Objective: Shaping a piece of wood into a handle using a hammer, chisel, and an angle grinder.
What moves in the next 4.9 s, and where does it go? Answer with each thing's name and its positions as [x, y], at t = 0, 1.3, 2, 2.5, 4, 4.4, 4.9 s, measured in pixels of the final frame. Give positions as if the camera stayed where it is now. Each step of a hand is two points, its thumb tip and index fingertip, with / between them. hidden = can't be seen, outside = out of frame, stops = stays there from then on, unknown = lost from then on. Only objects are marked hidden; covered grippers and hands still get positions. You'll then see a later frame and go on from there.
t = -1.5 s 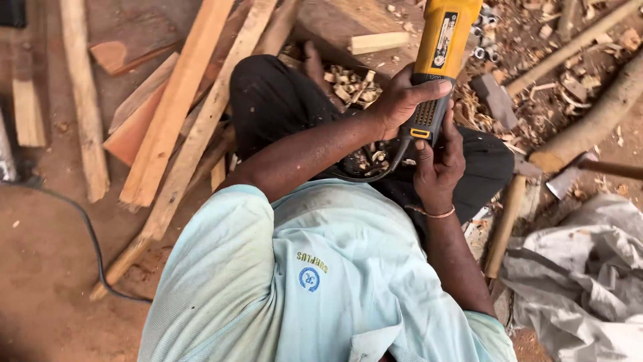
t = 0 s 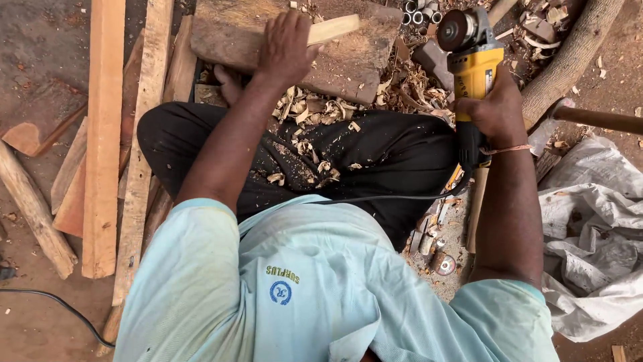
yellow angle grinder: [474, 75] [445, 52] [443, 48] [441, 47] [440, 50] [445, 49] [450, 49]
short pale wooden handle piece: [323, 31] [377, 30] [377, 32] [378, 32] [380, 32] [381, 30] [377, 24]
left hand: [317, 50]/[307, 23] [366, 45]/[365, 16] [366, 46]/[363, 18] [365, 47]/[363, 19] [367, 48]/[366, 19] [368, 45]/[367, 17] [373, 27]/[362, 22]
right hand: [456, 103]/[480, 73] [437, 85]/[460, 54] [433, 84]/[461, 49] [429, 82]/[460, 47] [432, 78]/[463, 50] [436, 83]/[467, 51] [439, 80]/[464, 50]

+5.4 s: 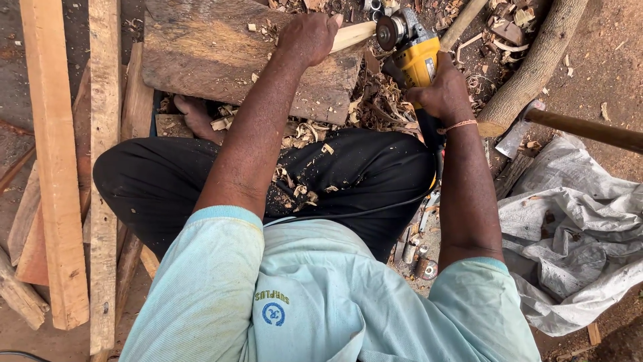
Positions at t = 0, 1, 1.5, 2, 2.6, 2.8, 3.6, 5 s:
yellow angle grinder: [418, 61] [416, 55] [417, 54] [422, 55] [417, 66] [418, 66] [418, 64] [409, 74]
short pale wooden handle piece: [346, 37] [345, 36] [347, 36] [346, 54] [341, 54] [341, 53] [343, 52] [341, 48]
left hand: [336, 21]/[324, 38] [337, 19]/[328, 34] [338, 21]/[328, 34] [347, 57]/[329, 44] [349, 63]/[327, 51] [349, 64]/[327, 52] [348, 62]/[329, 48] [341, 50]/[325, 48]
right hand: [411, 97]/[432, 61] [402, 92]/[438, 53] [404, 92]/[438, 54] [412, 93]/[436, 58] [412, 101]/[431, 69] [412, 101]/[433, 68] [409, 101]/[436, 65] [405, 113]/[429, 76]

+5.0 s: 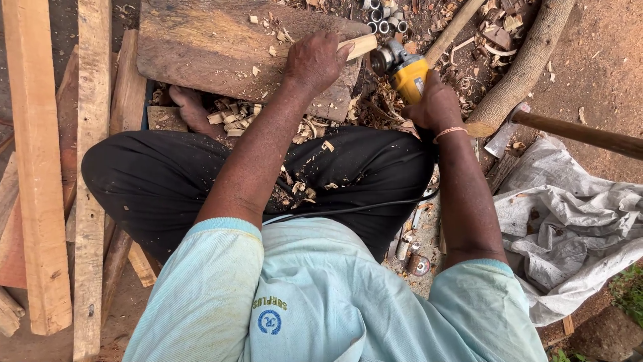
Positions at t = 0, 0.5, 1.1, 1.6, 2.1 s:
yellow angle grinder: [410, 78] [486, 90] [432, 52] [393, 56] [169, 109]
short pale wooden handle piece: [352, 48] [351, 65] [333, 49] stops
left hand: [348, 51]/[331, 49] [356, 80]/[333, 60] [394, 165]/[389, 129] [369, 174]/[356, 141] [234, 181]/[190, 107]
right hand: [405, 117]/[428, 82] [465, 114]/[472, 89] [428, 67]/[403, 51] [396, 64]/[373, 43] [192, 159]/[173, 112]

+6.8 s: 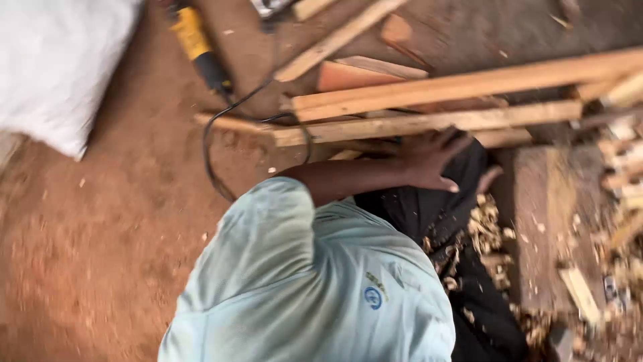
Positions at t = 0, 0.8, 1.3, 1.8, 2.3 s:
left hand: [456, 186]/[469, 131] [463, 125]/[481, 78] [463, 120]/[474, 69] [461, 100]/[478, 51] [464, 102]/[477, 54]

